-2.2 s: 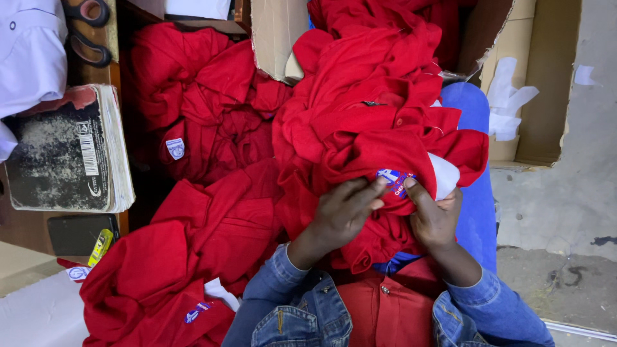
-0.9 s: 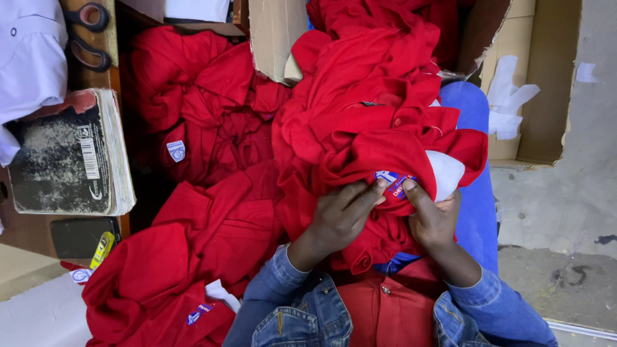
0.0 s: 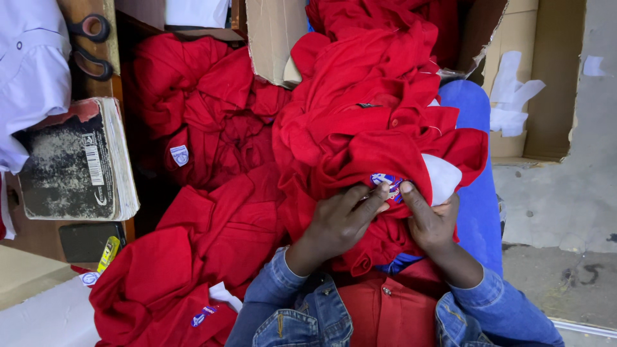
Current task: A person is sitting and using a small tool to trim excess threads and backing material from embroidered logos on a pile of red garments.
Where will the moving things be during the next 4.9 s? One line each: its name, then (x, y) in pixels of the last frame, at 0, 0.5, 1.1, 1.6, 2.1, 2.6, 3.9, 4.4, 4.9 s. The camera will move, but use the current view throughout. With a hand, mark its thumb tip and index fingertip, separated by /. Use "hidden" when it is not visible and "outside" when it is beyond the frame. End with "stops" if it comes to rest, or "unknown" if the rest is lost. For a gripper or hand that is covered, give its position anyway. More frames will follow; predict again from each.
small metal thread snips: (372, 195) (371, 195) (370, 196) hidden hidden hidden (388, 213) stops
left hand: (383, 204)/(388, 192) (378, 203)/(387, 193) (378, 200)/(387, 191) (370, 247)/(395, 237) (349, 188)/(351, 163) (383, 233)/(401, 228) (394, 220)/(393, 200) stops
right hand: (406, 186)/(411, 172) (406, 189)/(410, 175) (402, 188)/(408, 172) (440, 194)/(425, 207) (431, 198)/(416, 199) (391, 182)/(409, 187) (415, 174)/(436, 181) stops

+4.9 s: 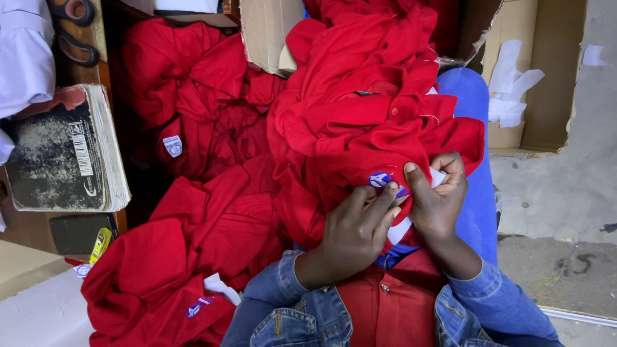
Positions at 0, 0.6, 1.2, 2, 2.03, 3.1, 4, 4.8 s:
left hand: (396, 208)/(397, 187) (396, 209)/(397, 188) (396, 207)/(398, 186) (393, 208)/(393, 188) (392, 207)/(393, 188) (387, 205)/(388, 186) (384, 204)/(388, 194) (388, 212)/(386, 184)

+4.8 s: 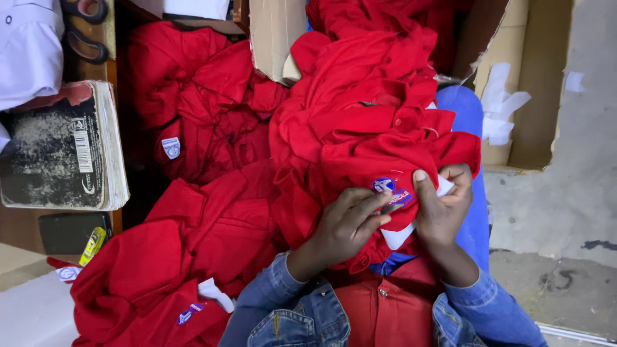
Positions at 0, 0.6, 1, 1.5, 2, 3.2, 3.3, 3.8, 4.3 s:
small metal thread snips: (388, 208) (408, 220) (387, 179) (396, 209) (392, 205) (387, 212) stops
left hand: (391, 217)/(389, 189) (392, 216)/(412, 203) (398, 194)/(386, 151) (393, 217)/(399, 197) (394, 213)/(390, 192) (385, 217)/(387, 196) stops
right hand: (423, 169)/(441, 181) (423, 160)/(418, 158) (419, 160)/(422, 160) (419, 169)/(424, 164) (404, 195)/(422, 180) (400, 205)/(417, 190) (398, 203)/(414, 186) (405, 207)/(420, 189) (401, 206)/(416, 185)

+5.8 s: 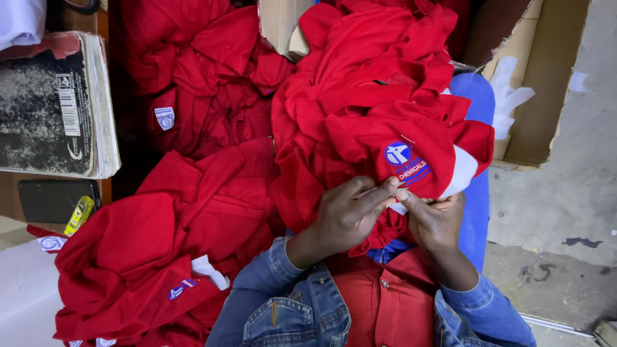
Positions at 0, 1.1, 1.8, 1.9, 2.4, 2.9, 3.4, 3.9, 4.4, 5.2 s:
red embroidered polo shirt: (380, 141) (385, 109) (353, 71) (352, 74) (346, 72) (366, 147) hidden hidden hidden hidden
red embroidered polo shirt: hidden outside outside outside outside outside (371, 115) (373, 102) (372, 138) (379, 124)
small metal thread snips: (391, 198) (405, 90) (390, 63) (392, 65) (389, 68) (319, 69) (298, 141) (289, 192) (369, 284) (364, 233)
left hand: (388, 197)/(395, 186) (416, 92)/(425, 93) (403, 67)/(413, 70) (405, 67)/(414, 68) (403, 68)/(410, 73) (299, 60)/(323, 37) (333, 150)/(330, 145) (321, 196)/(312, 161) (382, 258)/(380, 261) (359, 240)/(361, 237)
right hand: (400, 191)/(421, 168) outside outside (359, 1)/(358, 12) outside (429, 46)/(427, 59) (433, 185)/(428, 186) (369, 220)/(371, 215) (507, 194)/(471, 184) (454, 161)/(471, 154)

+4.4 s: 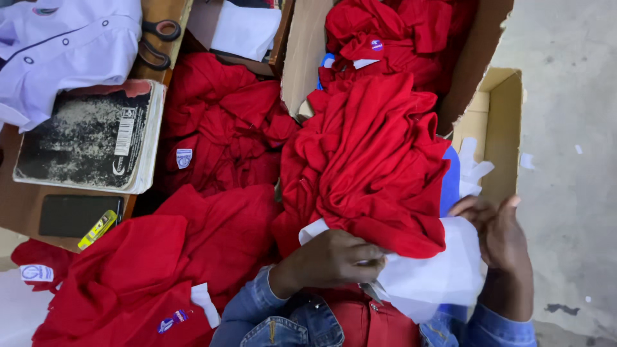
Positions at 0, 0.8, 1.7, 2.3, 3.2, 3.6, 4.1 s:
red embroidered polo shirt: (368, 173) (373, 163) (366, 161) stops
small metal thread snips: (369, 288) (362, 253) (374, 249) (361, 219) (359, 217) (363, 217) (364, 219)
left hand: (380, 265)/(378, 266) (358, 260)/(359, 257) (366, 242)/(377, 227) (362, 228)/(361, 209) stops
right hand: (475, 218)/(447, 213) (432, 188)/(444, 185) (393, 213)/(392, 218) (400, 208)/(398, 202) (404, 208)/(402, 198) stops

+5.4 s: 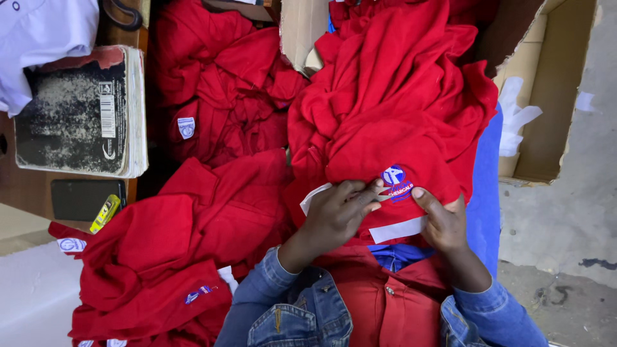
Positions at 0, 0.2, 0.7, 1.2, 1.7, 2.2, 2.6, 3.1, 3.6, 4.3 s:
right hand: (420, 188)/(418, 171) (419, 188)/(418, 174) (419, 190)/(415, 180) (418, 190)/(414, 181) (414, 194)/(410, 188) (415, 195)/(412, 187) (416, 189)/(416, 174) (420, 188)/(420, 174) (417, 191)/(418, 172) (409, 192)/(406, 176)

